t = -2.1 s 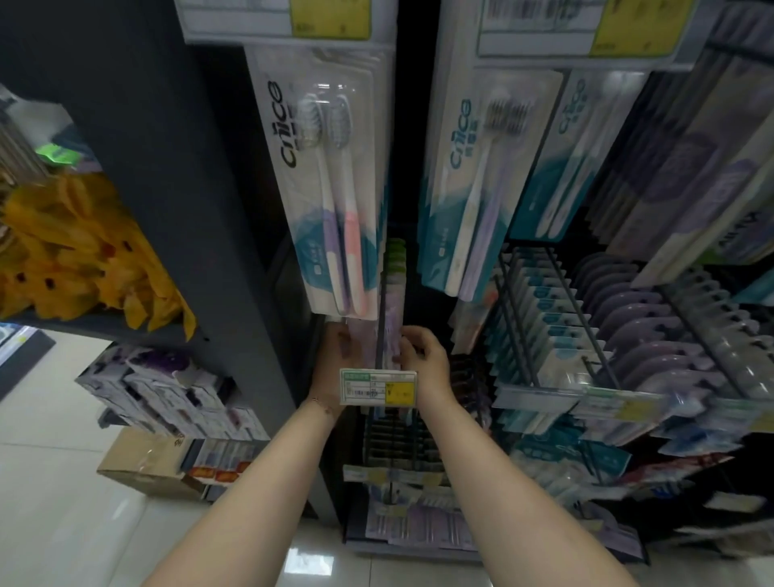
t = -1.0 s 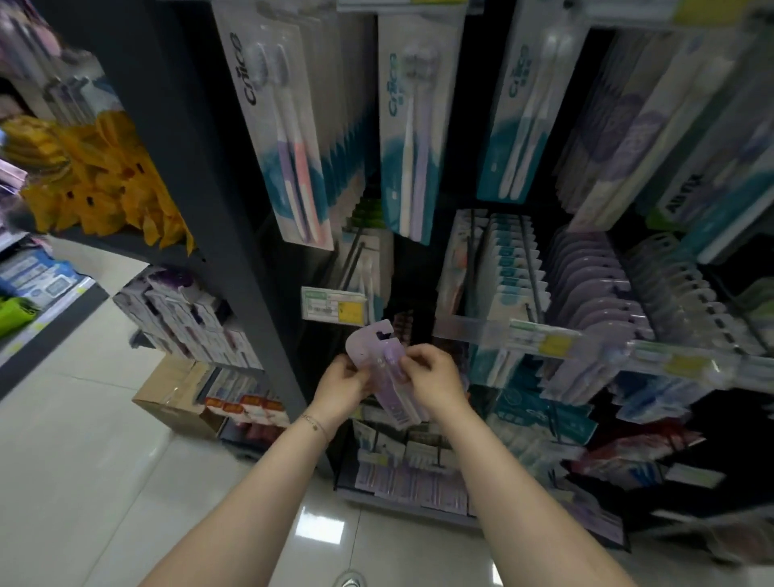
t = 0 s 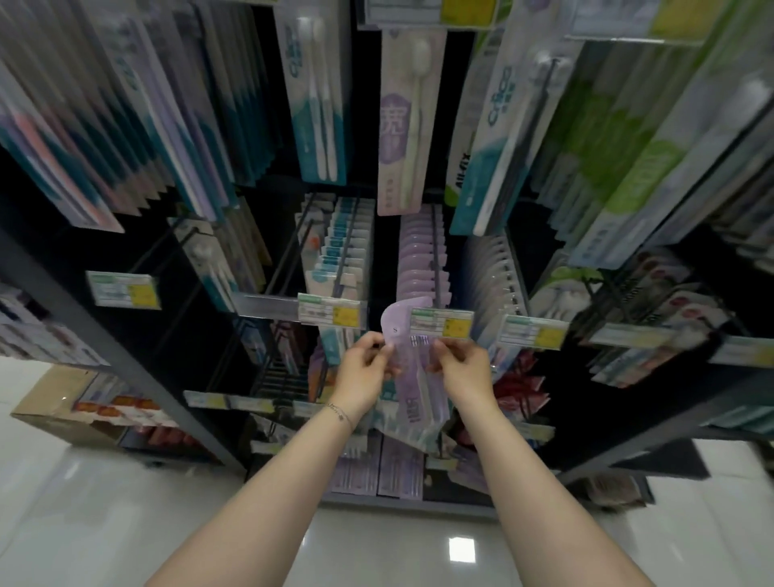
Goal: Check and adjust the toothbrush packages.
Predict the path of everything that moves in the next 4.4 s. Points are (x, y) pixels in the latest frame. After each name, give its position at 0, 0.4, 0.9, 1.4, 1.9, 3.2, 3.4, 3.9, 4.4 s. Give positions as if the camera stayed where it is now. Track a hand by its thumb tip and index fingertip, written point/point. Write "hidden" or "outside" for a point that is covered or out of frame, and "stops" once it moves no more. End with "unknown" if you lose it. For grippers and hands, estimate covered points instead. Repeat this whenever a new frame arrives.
purple toothbrush package: (415, 367) (422, 357) (423, 344) stops
teal and white twin toothbrush package: (210, 269) (210, 269) (210, 269) (210, 269) (210, 269) (203, 277) (200, 297) (228, 344) (280, 352)
left hand: (387, 346)/(393, 353) (398, 333)/(407, 340) (395, 327)/(396, 317) (308, 375)/(305, 367) (200, 356)/(203, 339) (197, 297)/(194, 296) (195, 302)/(203, 294) (212, 336)/(216, 341) (269, 340)/(276, 338)
right hand: (439, 341)/(433, 341) (452, 338)/(444, 335) (443, 342)/(441, 335) (366, 389)/(368, 374) (245, 363)/(249, 348) (224, 269)/(220, 277) (213, 291)/(212, 293) (233, 334)/(237, 342) (301, 334)/(293, 344)

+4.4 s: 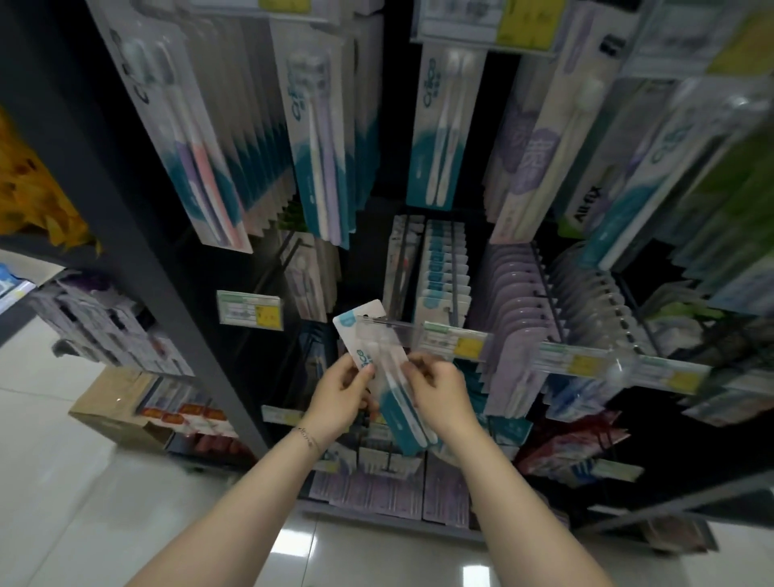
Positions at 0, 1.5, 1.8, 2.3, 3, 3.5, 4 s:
teal and white twin toothbrush package: (385, 378) (405, 367) (406, 367) (389, 365) (391, 361) (347, 396) (364, 382)
left hand: (371, 364)/(380, 362) (392, 349)/(398, 350) (393, 351)/(398, 352) (375, 349)/(382, 352) (373, 345)/(380, 341) (336, 381)/(346, 377) (350, 374)/(360, 368)
right hand: (405, 360)/(398, 370) (425, 358)/(424, 377) (426, 359)/(420, 367) (453, 359)/(453, 338) (454, 362)/(444, 349) (451, 357)/(450, 347) (389, 416)/(382, 407)

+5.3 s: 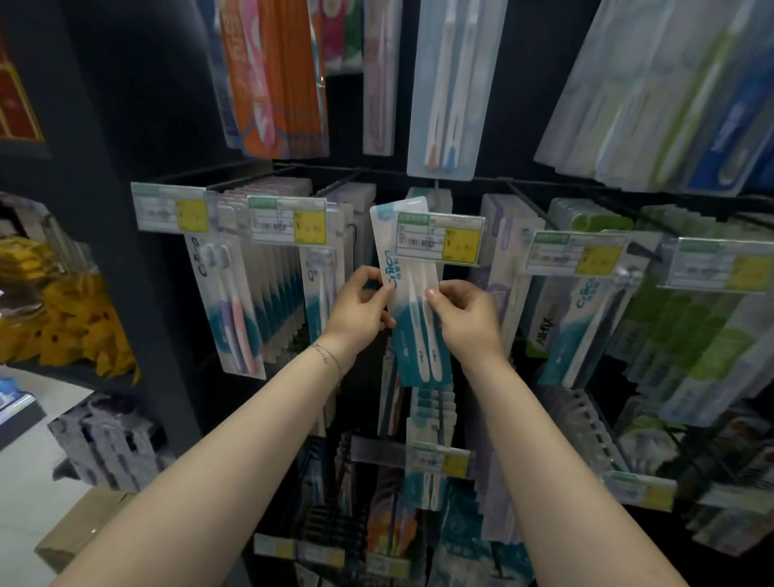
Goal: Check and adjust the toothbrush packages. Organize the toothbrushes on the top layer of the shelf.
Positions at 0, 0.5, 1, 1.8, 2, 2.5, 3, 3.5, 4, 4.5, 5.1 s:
teal and white twin toothbrush package: (427, 464) (427, 464) (427, 464) (427, 464) (427, 464) (430, 466) (421, 487) (379, 528) (332, 533) (372, 397) (415, 299)
left hand: (389, 281)/(391, 285) (404, 279)/(408, 276) (403, 346)/(399, 342) (410, 505)/(404, 495) (407, 490)/(406, 468) (409, 467)/(414, 456) (403, 477)/(404, 476) (362, 516)/(367, 502) (314, 515)/(320, 500) (349, 374)/(349, 379) (388, 280)/(390, 284)
right hand: (428, 287)/(423, 296) (443, 293)/(436, 296) (431, 349)/(433, 342) (442, 517)/(446, 513) (441, 493)/(446, 473) (446, 477)/(437, 458) (439, 482)/(431, 495) (389, 508)/(384, 508) (344, 505)/(338, 502) (386, 369)/(384, 371) (427, 268)/(424, 266)

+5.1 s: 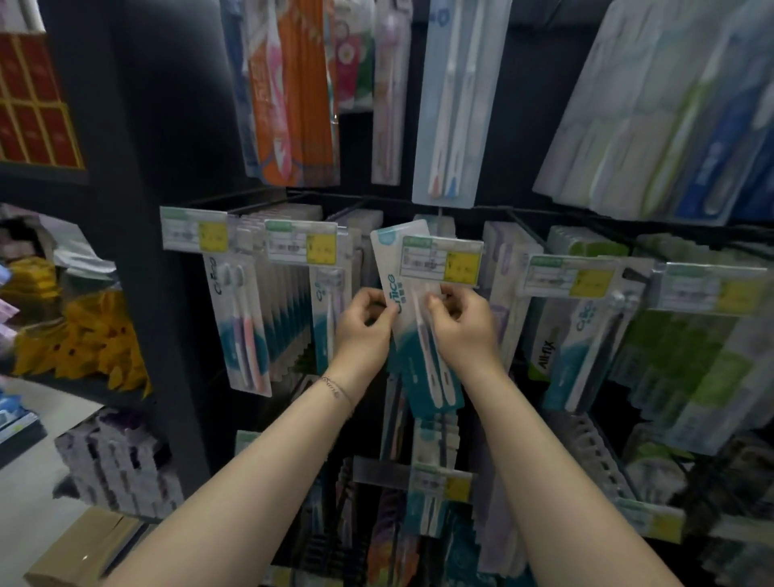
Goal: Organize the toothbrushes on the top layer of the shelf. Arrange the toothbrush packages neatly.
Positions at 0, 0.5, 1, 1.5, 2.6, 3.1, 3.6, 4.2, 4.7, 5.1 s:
teal and white twin toothbrush package: (429, 494) (429, 494) (429, 494) (429, 494) (429, 494) (434, 482) (435, 488) (412, 530) (363, 568) (317, 561)
left hand: (393, 300)/(395, 304) (400, 301)/(405, 299) (407, 299)/(407, 295) (405, 381)/(400, 373) (406, 526)/(400, 513) (410, 485)/(416, 478) (406, 481)/(409, 477) (395, 503)/(403, 503) (341, 547)/(349, 538) (299, 543)/(299, 540)
right hand: (430, 289)/(427, 287) (434, 296)/(430, 295) (441, 298)/(437, 304) (431, 374)/(434, 372) (439, 529)/(440, 512) (439, 496)/(446, 469) (445, 499)/(447, 467) (422, 517)/(426, 529) (367, 551)/(367, 543) (330, 542)/(326, 525)

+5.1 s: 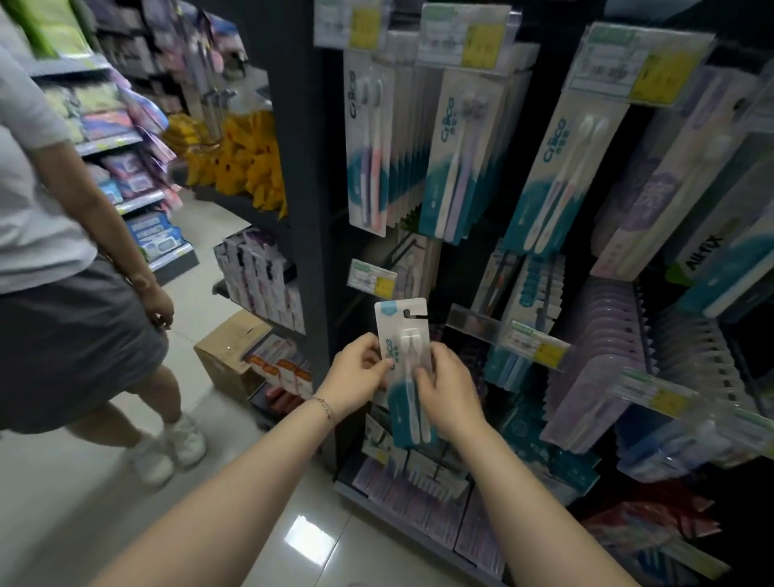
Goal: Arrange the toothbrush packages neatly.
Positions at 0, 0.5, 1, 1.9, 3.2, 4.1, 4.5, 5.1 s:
teal and white twin toothbrush package: (406, 373) (454, 268) (536, 205) (568, 183) (561, 178) stops
left hand: (392, 358)/(393, 355) (436, 251)/(440, 248) (518, 190)/(525, 188) (554, 168)/(564, 157) (517, 351)/(522, 346) (495, 360)/(504, 327) (501, 362)/(501, 347) (492, 358)/(492, 357)
right hand: (418, 365)/(416, 352) (466, 259)/(470, 228) (555, 190)/(553, 179) (593, 171)/(588, 170) (529, 355)/(529, 344) (515, 376)/(533, 345) (509, 370)/(525, 360) (523, 382)/(528, 369)

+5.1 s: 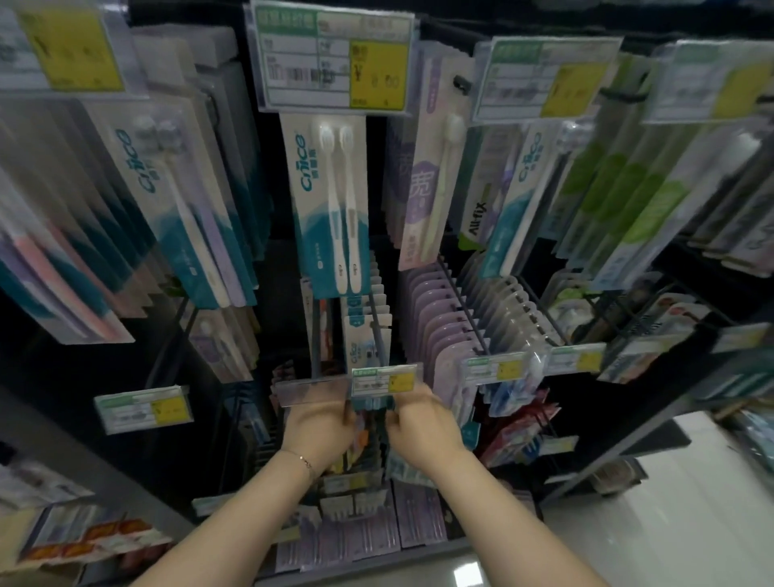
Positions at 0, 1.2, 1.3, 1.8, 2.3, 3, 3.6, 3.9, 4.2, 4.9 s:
green and white All-fix toothbrush package: (571, 317) (571, 317) (571, 317) (571, 317) (585, 330) (603, 337) (614, 345) (604, 363) (612, 381) (651, 450)
left hand: (352, 398)/(352, 392) (578, 410)/(569, 403) (583, 406)/(574, 397) (578, 383)/(561, 362) (563, 337)/(532, 315) (558, 332)/(562, 344) (600, 356)/(571, 347) (557, 370)/(567, 371) (555, 383)/(563, 383) (580, 432)/(588, 443)
right hand: (391, 409)/(390, 388) (598, 409)/(585, 392) (604, 401)/(593, 384) (605, 380)/(593, 366) (584, 335)/(571, 322) (589, 328)/(592, 334) (592, 334)/(591, 339) (597, 350)/(591, 354) (597, 370)/(597, 367) (624, 427)/(625, 428)

